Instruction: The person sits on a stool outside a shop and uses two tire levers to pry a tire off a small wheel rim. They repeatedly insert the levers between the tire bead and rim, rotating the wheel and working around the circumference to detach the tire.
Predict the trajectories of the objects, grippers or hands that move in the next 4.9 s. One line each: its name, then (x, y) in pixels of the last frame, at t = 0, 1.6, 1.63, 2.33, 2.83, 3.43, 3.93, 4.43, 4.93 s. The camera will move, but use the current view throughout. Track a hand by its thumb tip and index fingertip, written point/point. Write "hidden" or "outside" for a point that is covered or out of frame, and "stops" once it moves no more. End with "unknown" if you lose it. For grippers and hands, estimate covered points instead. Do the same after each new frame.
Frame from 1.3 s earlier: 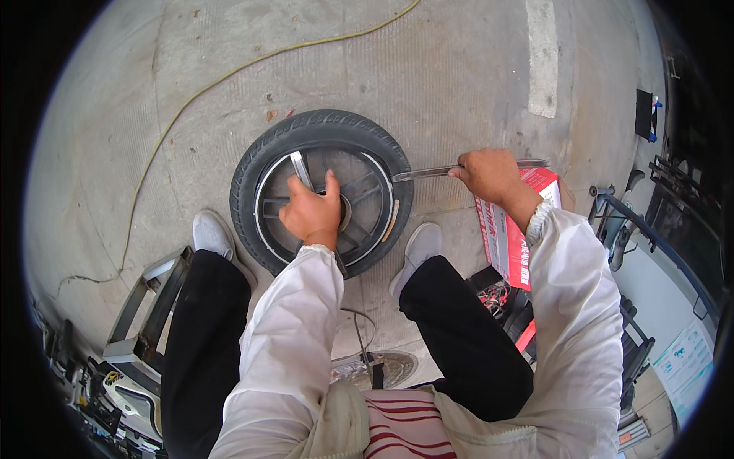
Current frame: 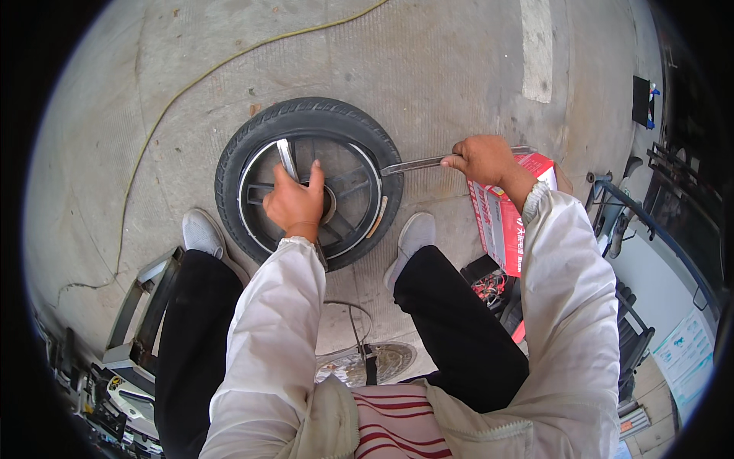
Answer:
small spoked wheel with black tire: (310, 186) (310, 186) (310, 186) (310, 186) (310, 186) (310, 186) (310, 186) (322, 202) (306, 362)
steel tire lever: (458, 161) (464, 187) (465, 187) (451, 171) (383, 241) (383, 228) (473, 173) stops
steel tire lever: (302, 201) (304, 196) (302, 198) (302, 207) (307, 206) (308, 206) (304, 207) (326, 223) (371, 319)
left hand: (318, 166)/(287, 171) (321, 165)/(291, 167) (320, 166)/(290, 167) (314, 169)/(283, 174) (315, 165)/(285, 174) (308, 162)/(285, 175) (295, 172)/(277, 180) (322, 145)/(279, 116) (336, 345)/(309, 329)
right hand: (443, 164)/(466, 162) (437, 188)/(462, 191) (437, 188)/(462, 192) (429, 172)/(454, 179) (367, 222)/(372, 232) (375, 253)/(392, 246) (349, 236)/(354, 220) (326, 238)/(341, 245) (360, 334)/(378, 318)

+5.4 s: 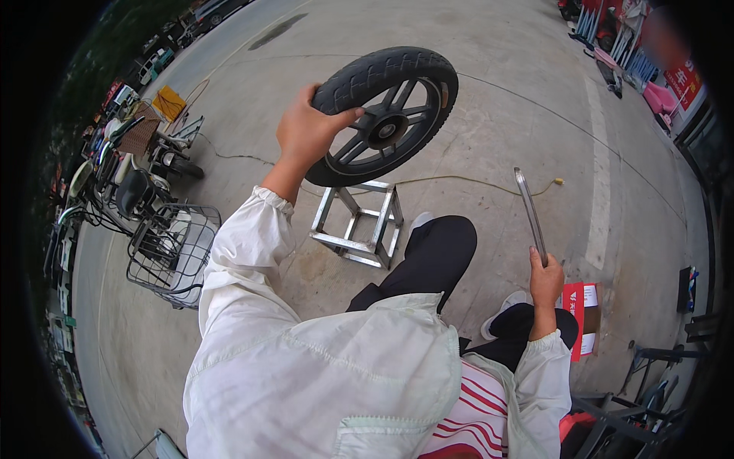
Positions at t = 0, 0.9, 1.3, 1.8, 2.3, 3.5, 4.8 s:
small spoked wheel with black tire: (381, 119) (334, 187) (334, 176) (328, 182) (326, 177) (326, 174) (332, 180)
steel tire lever: (536, 227) (477, 204) (479, 211) (416, 189) (390, 142) (357, 214) (421, 213)
left hand: (360, 113)/(328, 95) (351, 173)/(347, 140) (305, 181)/(294, 152) (309, 180)/(297, 158) (320, 171)/(307, 162) (326, 166)/(310, 152) (337, 150)/(317, 147)
right hand: (534, 248)/(538, 264) (473, 233)/(483, 250) (481, 237)/(482, 237) (442, 204)/(435, 187) (397, 148)/(394, 143) (356, 231)/(365, 233) (413, 200)/(410, 217)

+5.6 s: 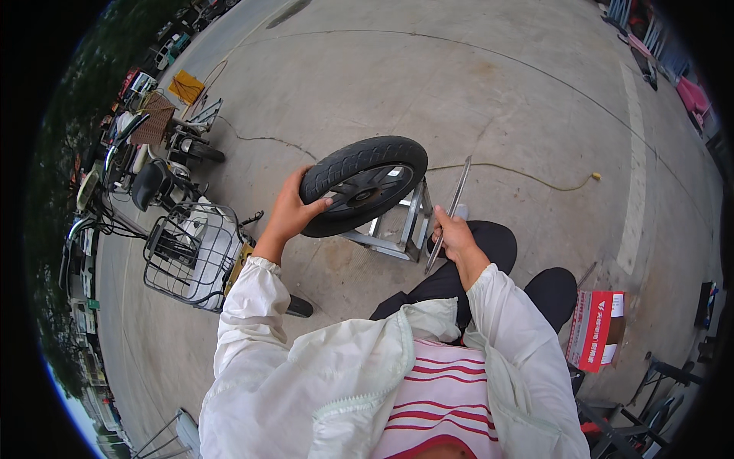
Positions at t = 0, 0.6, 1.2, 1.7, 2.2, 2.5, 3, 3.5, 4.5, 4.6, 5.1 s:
small spoked wheel with black tire: (362, 187) (354, 180) (346, 178) (345, 176) (349, 174) (349, 175) (351, 173) (353, 175) stops
steel tire lever: (450, 215) (429, 165) (394, 133) (378, 125) (390, 185) (384, 192) (411, 159) (455, 156) (426, 174) (421, 183) (397, 191)
left hand: (327, 198)/(310, 167) (333, 164)/(315, 149) (335, 161)/(319, 154) (335, 161)/(320, 152) (332, 156)/(316, 144) (322, 145)/(314, 142) (315, 143)/(318, 143) (314, 146)/(316, 145) (318, 141)/(315, 145) stops
right hand: (437, 203)/(435, 223) (445, 185)/(447, 164) (390, 144)/(393, 144) (383, 141)/(383, 139) (397, 200)/(390, 172) (387, 204)/(393, 193) (421, 167)/(424, 160) (452, 164)/(455, 155) (427, 178)/(436, 184) (419, 187)/(428, 193) (392, 201)/(398, 207)

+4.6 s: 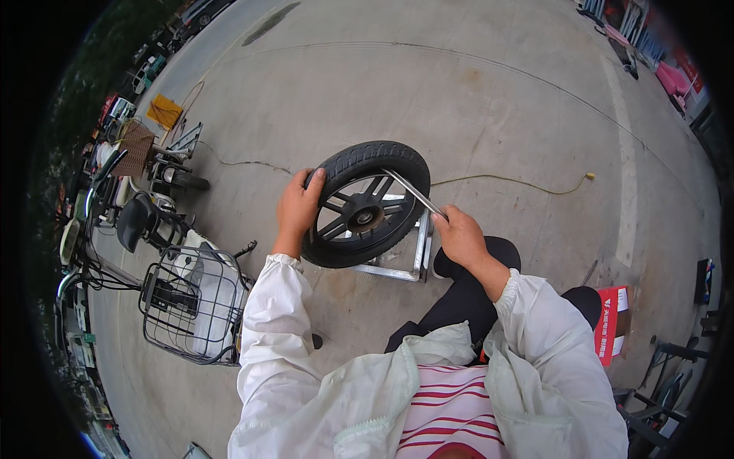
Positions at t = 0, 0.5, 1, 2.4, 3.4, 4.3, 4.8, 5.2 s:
small spoked wheel with black tire: (364, 207) (365, 205) (364, 210) (386, 226) (383, 223) (379, 212) (372, 218) (368, 218)
steel tire lever: (436, 211) (407, 219) (391, 231) (402, 267) (400, 274) (431, 243) (429, 254) (430, 191)
left hand: (321, 171)/(315, 175) (320, 169)/(314, 171) (319, 186)/(310, 183) (364, 239)/(334, 216) (359, 225)/(332, 203) (343, 205)/(327, 177) (358, 210)/(330, 185) (356, 209)/(334, 193)
right hand: (434, 216)/(443, 221) (403, 230)/(408, 235) (385, 247)/(386, 249) (388, 285)/(395, 294) (399, 287)/(407, 294) (425, 256)/(426, 265) (423, 246)/(420, 262) (415, 198)/(432, 188)

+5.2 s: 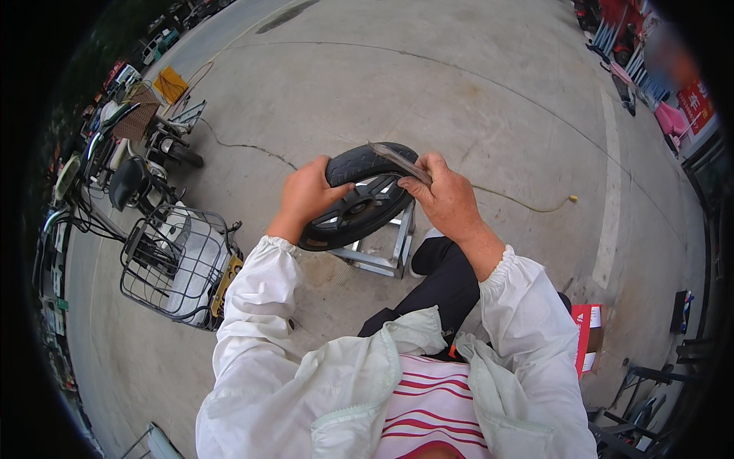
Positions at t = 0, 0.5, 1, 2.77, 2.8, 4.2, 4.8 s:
steel tire lever: (419, 173) (447, 174) (428, 136) (385, 211) (387, 212) (471, 226) (468, 227)
left hand: (349, 186)/(330, 170) (348, 182)/(330, 171) (349, 180)/(332, 170) (316, 145)/(320, 148) (316, 144)/(320, 147) (342, 190)/(323, 168) (354, 175)/(334, 151)
right hand: (405, 177)/(421, 172) (402, 182)/(411, 176) (392, 161)/(395, 160) (387, 216)/(392, 216) (390, 216)/(395, 215) (480, 207)/(467, 221) (477, 207)/(464, 221)

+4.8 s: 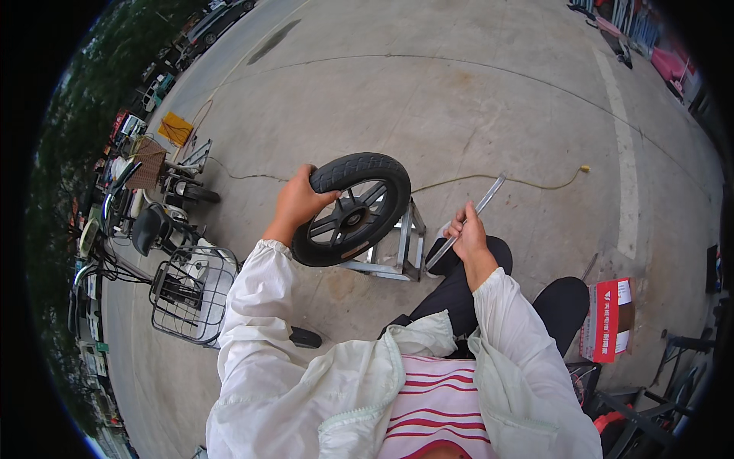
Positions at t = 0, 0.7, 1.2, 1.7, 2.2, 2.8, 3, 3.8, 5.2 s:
steel tire lever: (466, 223) (429, 176) (417, 175) (408, 177) (391, 205) (400, 250) (412, 253) (441, 237) (441, 237)
left hand: (337, 194)/(316, 174) (333, 190)/(319, 179) (336, 190)/(323, 181) (337, 192)/(323, 183) (339, 189)/(323, 174) (335, 168)/(324, 173) (332, 168)/(322, 172) (337, 203)/(323, 179) (336, 201)/(320, 184)
right hand: (471, 200)/(460, 217) (406, 172)/(426, 180) (375, 191)/(405, 187) (367, 193)/(393, 188) (387, 211)/(401, 211) (397, 253)/(401, 254) (411, 242)/(408, 247) (443, 223)/(436, 229) (441, 223)/(436, 230)

